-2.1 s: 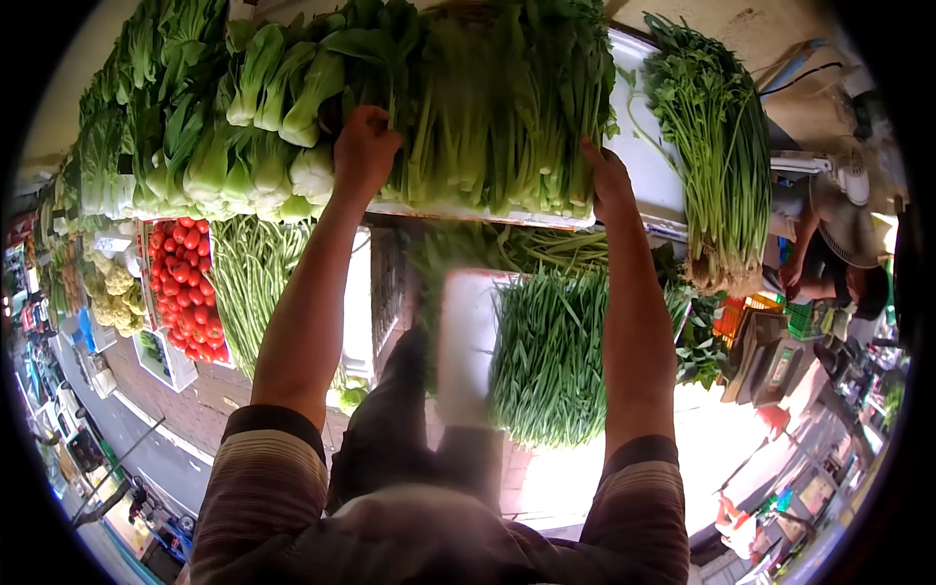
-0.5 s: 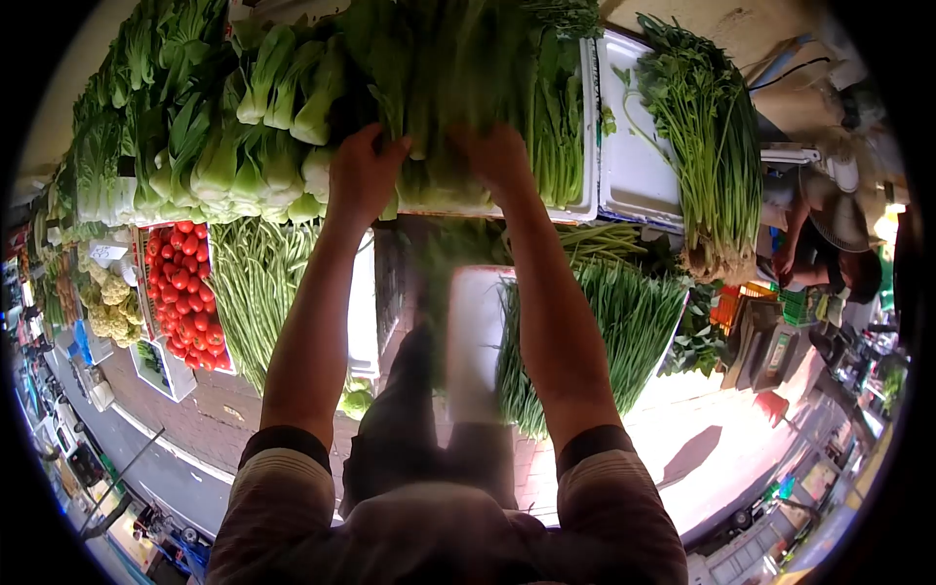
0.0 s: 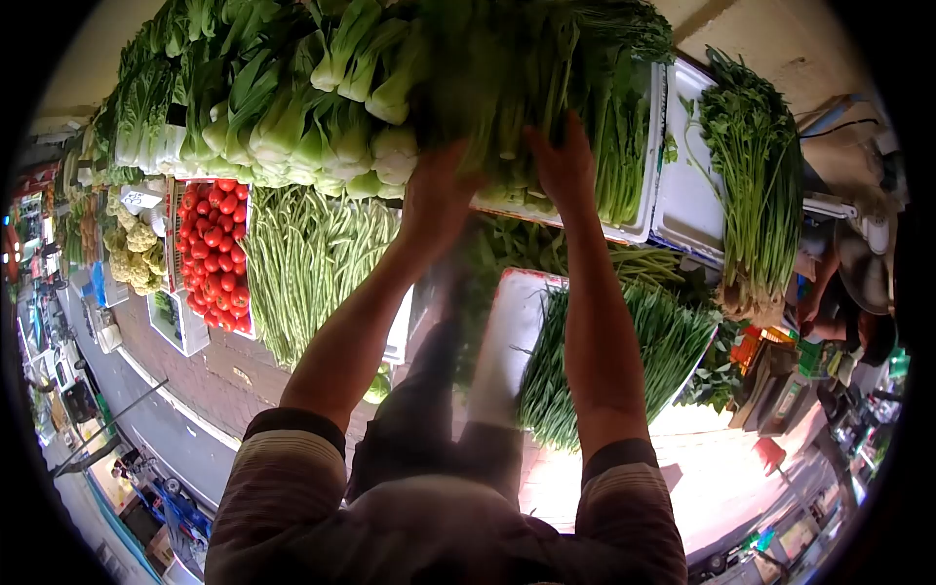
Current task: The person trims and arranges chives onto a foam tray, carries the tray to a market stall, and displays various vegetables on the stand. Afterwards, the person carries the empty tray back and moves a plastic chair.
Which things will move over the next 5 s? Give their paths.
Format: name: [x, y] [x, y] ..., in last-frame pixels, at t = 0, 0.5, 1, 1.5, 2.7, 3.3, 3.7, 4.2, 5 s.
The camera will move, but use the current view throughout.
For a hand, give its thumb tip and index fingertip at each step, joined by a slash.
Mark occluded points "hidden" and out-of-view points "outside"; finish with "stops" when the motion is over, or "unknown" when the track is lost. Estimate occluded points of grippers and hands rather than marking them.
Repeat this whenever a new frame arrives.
bunch of long leafy lettuce: [490, 80] [496, 85] [535, 110] [512, 109] [512, 109] [512, 109] [512, 109] hidden hidden
bunch of long leafy lettuce: [619, 146] [619, 146] [619, 146] [630, 127] [612, 114] [637, 121] [634, 55] [481, 57] [483, 94]
left hand: [471, 165]/[455, 135] [491, 159]/[483, 128] [489, 165]/[475, 144] [490, 141]/[465, 109] [507, 145]/[474, 102] [514, 150]/[483, 103] [471, 173]/[442, 142] [431, 111]/[418, 91] [522, 332]/[515, 309]
right hand: [533, 130]/[566, 113] [527, 132]/[545, 113] [559, 168]/[583, 152] [608, 176]/[631, 193] [580, 165]/[583, 166] [643, 173]/[624, 166] [617, 149]/[609, 119] [458, 156]/[500, 131] [632, 417]/[641, 413]

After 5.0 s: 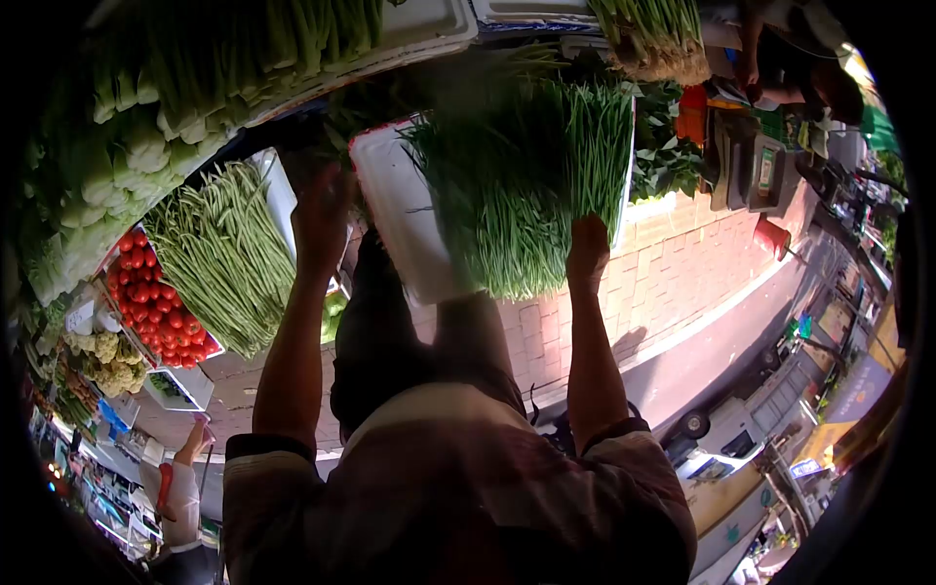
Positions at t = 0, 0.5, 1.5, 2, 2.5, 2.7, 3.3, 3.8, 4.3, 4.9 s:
bunch of green chives: [524, 183] [528, 188] [588, 188] [567, 185] [542, 176] [540, 187] [534, 187] [527, 193] [523, 204] [587, 190]
left hand: [351, 184]/[339, 167] [489, 253]/[449, 231] [541, 241]/[530, 227] [531, 242]/[500, 217] [519, 237]/[480, 214] [512, 246]/[483, 226] [497, 239]/[473, 225] [504, 237]/[505, 224] [502, 244]/[501, 224] [551, 265]/[543, 223]
right hand: [574, 224]/[584, 217] [616, 210]/[616, 208] [575, 241]/[593, 228] [611, 226]/[633, 219] [586, 211]/[580, 210] [588, 212]/[592, 210] [576, 221]/[585, 204] [556, 227]/[545, 218] [548, 243]/[539, 233] [620, 248]/[598, 238]

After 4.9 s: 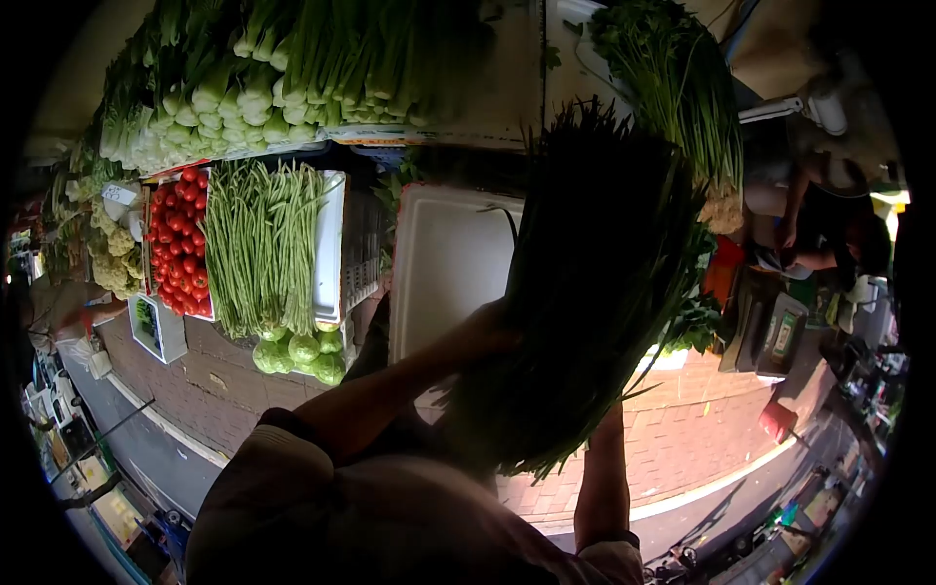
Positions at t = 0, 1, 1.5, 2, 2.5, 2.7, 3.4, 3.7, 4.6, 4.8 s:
bunch of green chives: [585, 285] [541, 57] [537, 66] [533, 41] [534, 47] [538, 40] [494, 74] stops
white foam tray with red tape: [461, 271] [461, 271] [461, 271] [461, 271] [461, 271] [461, 271] [518, 302] [534, 320] [375, 425] [297, 478]
left hand: [530, 342]/[537, 307] [498, 34]/[493, 34] [502, 52]/[492, 48] [521, 58]/[495, 31] [535, 70]/[507, 39] [528, 66]/[503, 36] [326, 357]/[326, 364] [344, 375]/[346, 384] [283, 440]/[287, 434] [281, 439]/[284, 433]
right hand: [607, 361]/[589, 348] [601, 47]/[586, 39] [581, 75]/[588, 73] [566, 45]/[586, 37] [543, 67]/[564, 39] [559, 68]/[586, 43] [628, 344]/[646, 337] [635, 386]/[640, 383] [555, 510]/[591, 495] [687, 518]/[753, 493]

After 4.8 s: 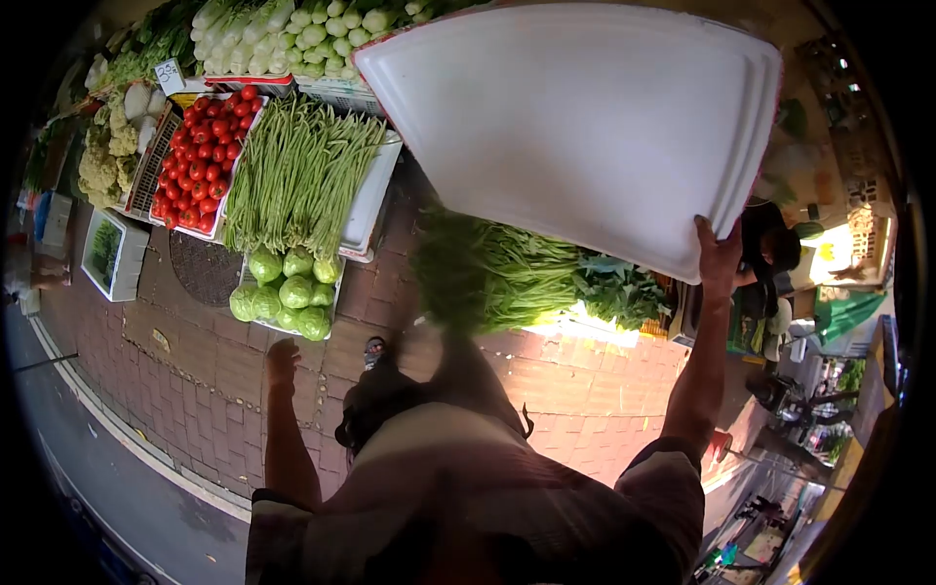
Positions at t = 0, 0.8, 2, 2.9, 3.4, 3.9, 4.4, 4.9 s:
white foam tray with red tape: [578, 132] [626, 124] [350, 297] [348, 455] [366, 440] [338, 437] [328, 449] [259, 484]
left hand: [290, 343]/[293, 340] [367, 417]/[368, 417] [364, 398]/[355, 382] [335, 459]/[336, 451] [335, 449]/[340, 444] [328, 440]/[342, 441] [300, 471]/[310, 465] [228, 518]/[234, 513]
right hand: [702, 220]/[720, 202] [713, 127]/[716, 107] [489, 324]/[491, 290] [540, 198]/[546, 203] [529, 152]/[528, 154] [537, 105]/[541, 86] [501, 229]/[499, 207] [410, 321]/[419, 323]

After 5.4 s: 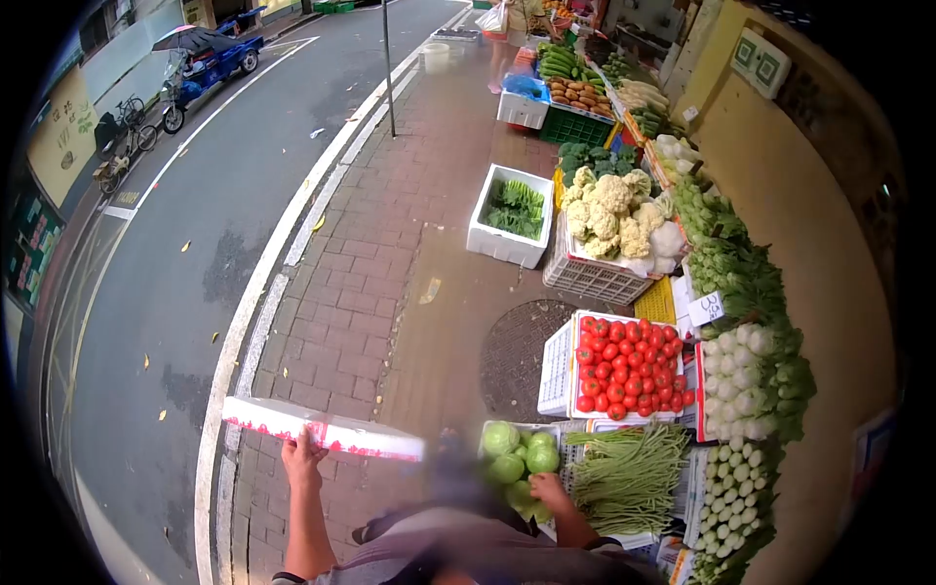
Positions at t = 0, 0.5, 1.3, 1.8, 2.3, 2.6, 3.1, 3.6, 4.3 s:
white foam tray with red tape: [322, 430] [334, 260] [410, 91] [453, 63] [467, 59] [466, 67] [460, 50] [453, 39] [439, 31]
left hand: [301, 428]/[306, 430] [314, 256]/[317, 262] [397, 81]/[398, 89] [447, 56]/[448, 61] [463, 51]/[462, 56] [464, 64]/[464, 60] [456, 45]/[456, 50] [449, 35]/[448, 39] [443, 27]/[442, 32]
right hand: [530, 478]/[530, 481] [520, 300]/[521, 305] [517, 165]/[518, 171] [597, 180]/[596, 192] [600, 130]/[604, 137] [592, 120]/[590, 117] [564, 112]/[564, 114] [501, 56]/[504, 60] [453, 36]/[456, 37]

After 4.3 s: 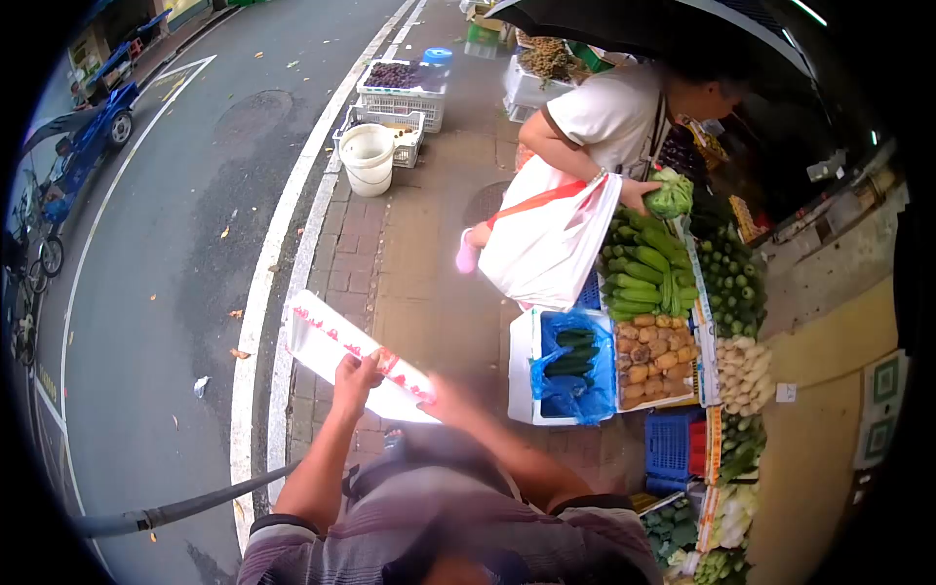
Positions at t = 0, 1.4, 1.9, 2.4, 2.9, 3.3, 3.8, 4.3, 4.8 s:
white foam tray with red tape: [366, 363] [484, 113] [525, 83] [560, 68] [601, 82] [635, 96] [652, 124] [649, 151] [655, 142]
left hand: [375, 356]/[374, 359] [341, 131]/[340, 138] [398, 117]/[396, 124] [470, 45]/[468, 48] [513, 52]/[511, 53] [580, 63]/[577, 66] [606, 131]/[604, 131] [604, 152]/[602, 153] [604, 137]/[601, 138]
right hand: [421, 406]/[429, 378] [498, 130]/[511, 132] [533, 93]/[542, 99] [561, 70]/[567, 78] [600, 82]/[607, 90] [629, 94]/[638, 100] [650, 115]/[659, 121] stops

